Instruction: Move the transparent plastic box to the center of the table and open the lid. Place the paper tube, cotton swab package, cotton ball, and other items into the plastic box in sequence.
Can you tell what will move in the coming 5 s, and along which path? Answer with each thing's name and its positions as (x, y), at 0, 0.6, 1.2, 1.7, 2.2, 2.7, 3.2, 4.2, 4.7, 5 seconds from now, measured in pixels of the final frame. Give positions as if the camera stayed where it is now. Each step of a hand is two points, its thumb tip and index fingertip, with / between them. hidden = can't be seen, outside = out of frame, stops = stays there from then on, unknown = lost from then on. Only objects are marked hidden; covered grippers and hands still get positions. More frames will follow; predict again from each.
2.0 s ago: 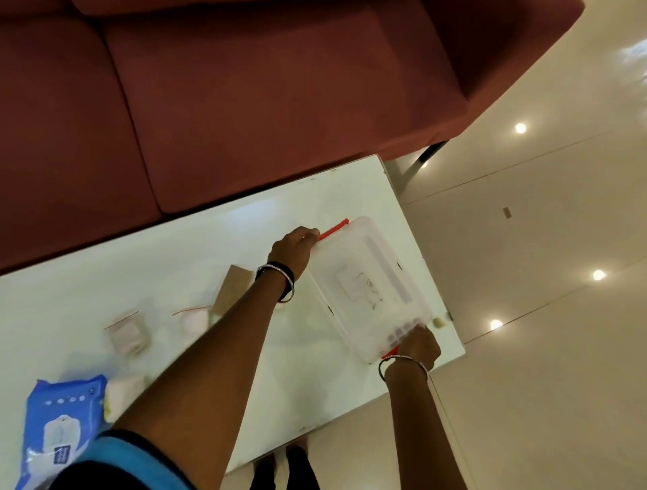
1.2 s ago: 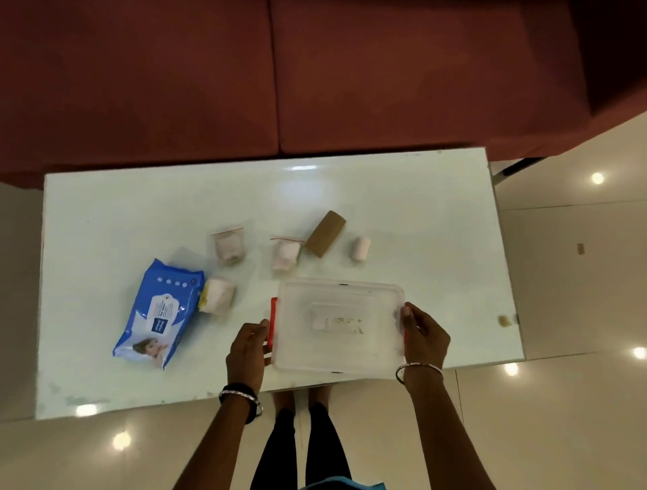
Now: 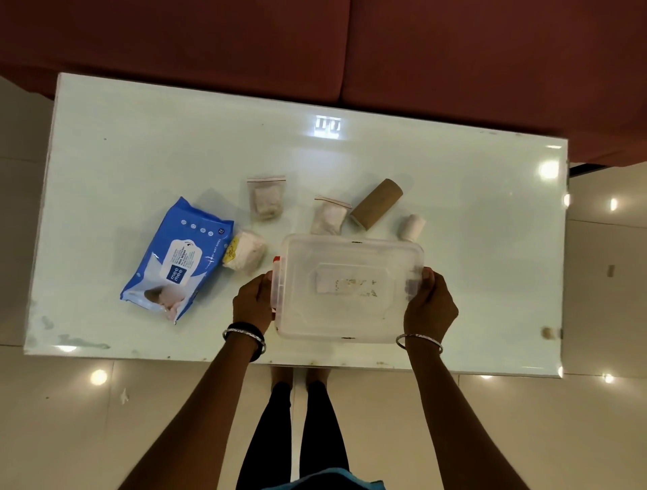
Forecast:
clear plastic lid: (350, 287) (351, 286) (356, 286) (357, 287) (446, 332) (514, 264) (481, 260) stops
brown paper tube: (376, 204) (376, 204) (376, 204) (376, 204) (376, 204) (376, 204) (376, 204) (376, 202) (405, 177) (372, 252)
zip bag of white cotton: (330, 216) (330, 216) (330, 216) (330, 216) (330, 216) (330, 216) (330, 216) (332, 213) (333, 217) (307, 171)
left hand: (270, 275)/(279, 282) (270, 277)/(279, 275) (272, 272)/(286, 281) (273, 274)/(281, 284) (271, 275)/(282, 277) (271, 278)/(283, 279) (268, 279)/(280, 278) (335, 207)/(310, 205) (345, 224)/(316, 214) (326, 178)/(305, 183)
right hand: (435, 275)/(424, 271) (418, 287)/(416, 280) (261, 306)/(274, 257) (261, 303)/(276, 253) (432, 383)/(469, 321) (526, 320)/(542, 316) (483, 338)/(470, 326) (366, 190)/(397, 205) (389, 176)/(401, 182) (356, 265)/(378, 253)

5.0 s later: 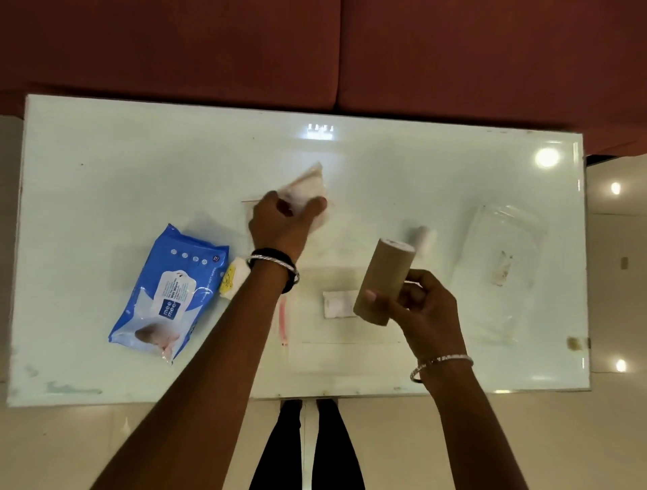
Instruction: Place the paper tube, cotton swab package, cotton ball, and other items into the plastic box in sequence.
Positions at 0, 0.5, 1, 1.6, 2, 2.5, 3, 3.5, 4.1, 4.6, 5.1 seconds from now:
brown paper tube: (384, 281) (313, 303) (307, 305) stops
zip bag of white cotton: (304, 192) (265, 319) (277, 323) (366, 307) (335, 295) stops
zip bag of greyish cotton: (249, 214) (249, 214) (249, 214) (249, 214) (249, 214) (249, 214) (249, 214) (258, 219) (380, 265) (371, 294) (369, 298)
white packet with yellow label: (235, 278) (235, 278) (235, 278) (235, 278) (235, 278) (235, 278) (242, 276) (242, 279) (253, 273) (279, 312) (340, 329)
left hand: (326, 199)/(303, 204) (283, 319)/(269, 300) (285, 327)/(265, 308) (299, 320)/(283, 303) (286, 330)/(271, 303) (229, 305)/(223, 305) (243, 274)/(230, 293) (254, 282)/(212, 276) (267, 280)/(241, 262) (293, 314)/(267, 294) (358, 333)/(331, 310)
right hand: (367, 297)/(390, 279) (307, 310)/(319, 302) (322, 300)/(333, 295) (357, 322)/(373, 311) (331, 306)/(342, 295) (355, 292)/(364, 287) (290, 224)/(288, 222) (250, 232)/(279, 210) (365, 282)/(375, 269) (363, 299)/(381, 292) (363, 326)/(357, 322)

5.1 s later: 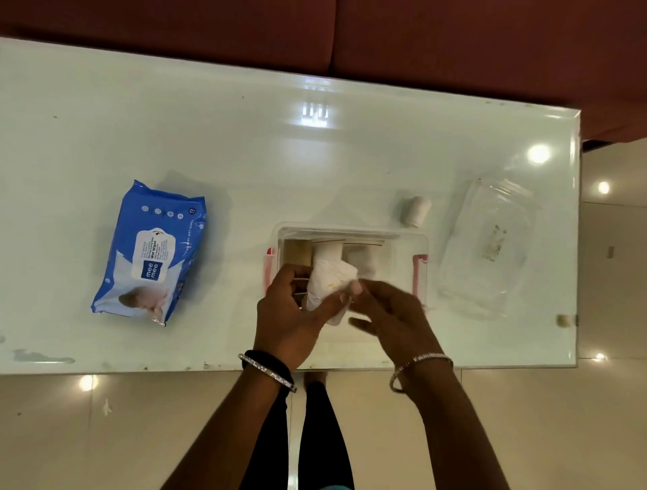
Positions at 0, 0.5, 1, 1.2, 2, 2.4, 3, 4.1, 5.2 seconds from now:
white packet with yellow label: (331, 288) (381, 300) (344, 306) (338, 304) stops
small white cotton roll: (417, 211) (417, 211) (417, 211) (417, 211) (416, 214) (417, 199) (381, 277) (379, 316) hidden
left hand: (350, 291)/(322, 270) (337, 303)/(341, 279) (287, 302)/(285, 268) (282, 304)/(285, 267) (278, 250)/(275, 227) (280, 249)/(276, 226) (386, 277)/(379, 263) (375, 311)/(377, 296) (203, 292)/(194, 281)
right hand: (355, 287)/(349, 285) (370, 302)/(381, 287) (341, 322)/(338, 288) (340, 317)/(340, 291) (423, 204)/(433, 213) (407, 196)/(421, 194) (379, 291)/(384, 263) (374, 324)/(388, 308) (344, 257)/(345, 255)

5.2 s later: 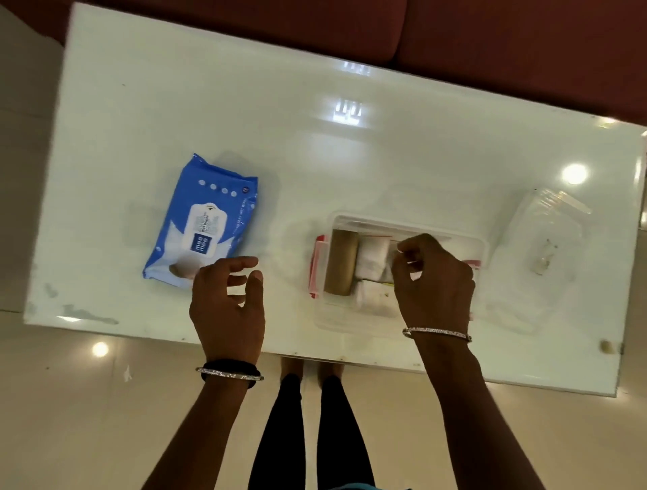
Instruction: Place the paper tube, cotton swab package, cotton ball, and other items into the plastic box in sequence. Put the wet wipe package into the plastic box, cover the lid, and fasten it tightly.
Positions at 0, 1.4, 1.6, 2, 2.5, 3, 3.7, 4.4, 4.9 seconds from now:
blue wet wipes pack: (204, 224) (227, 236) (291, 254) (415, 285) (406, 273) (393, 272) stops
left hand: (257, 270)/(250, 258) (201, 272)/(197, 249) (253, 279)/(249, 254) (380, 274)/(372, 267) (348, 266)/(341, 264) (384, 300)/(378, 250) (391, 290)/(377, 236) (544, 201)/(548, 192) (546, 192)/(555, 175)
right hand: (400, 252)/(402, 250) (273, 195)/(282, 217) (361, 234)/(355, 248) (478, 299)/(470, 291) (462, 271)/(456, 275) (441, 277)/(456, 268) (392, 296)/(425, 257) (547, 320)/(560, 329) (543, 328)/(541, 325)

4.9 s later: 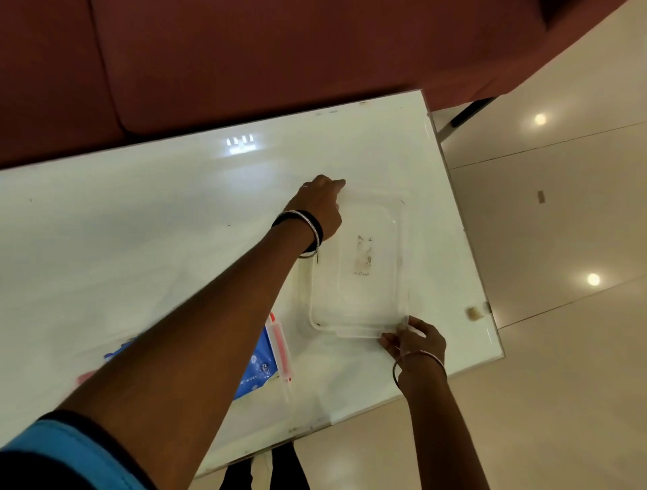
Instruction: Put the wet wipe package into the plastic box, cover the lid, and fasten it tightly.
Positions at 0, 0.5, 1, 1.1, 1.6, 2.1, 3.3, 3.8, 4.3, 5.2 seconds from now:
clear plastic box with red latches: (217, 376) (217, 376) (217, 376) (217, 376) (217, 376) (217, 376) (189, 381) (195, 378) (194, 379) (136, 306)
clear plastic lid: (361, 263) (339, 239) (208, 338) (197, 350) (175, 394) (182, 389) (182, 386) (189, 382) (187, 383) (128, 306)
blue wet wipes pack: (243, 369) (243, 369) (243, 369) (243, 369) (243, 369) (243, 369) (243, 369) (243, 369) (243, 369) (174, 284)
left hand: (331, 202)/(338, 179) (239, 171)/(262, 174) (93, 344)/(87, 284) (87, 364)/(84, 309) (68, 405)/(40, 358) (76, 409)/(72, 404) (67, 420)/(63, 399) (75, 421)/(61, 397) (78, 420)/(67, 396) outside
right hand: (401, 328)/(404, 322) (414, 316)/(425, 299) (326, 342)/(333, 332) (296, 350)/(317, 325) (272, 370)/(290, 355) (271, 368)/(290, 349) (264, 384)/(278, 356) (275, 369)/(281, 354) (276, 362)/(284, 353) (220, 285)/(240, 262)

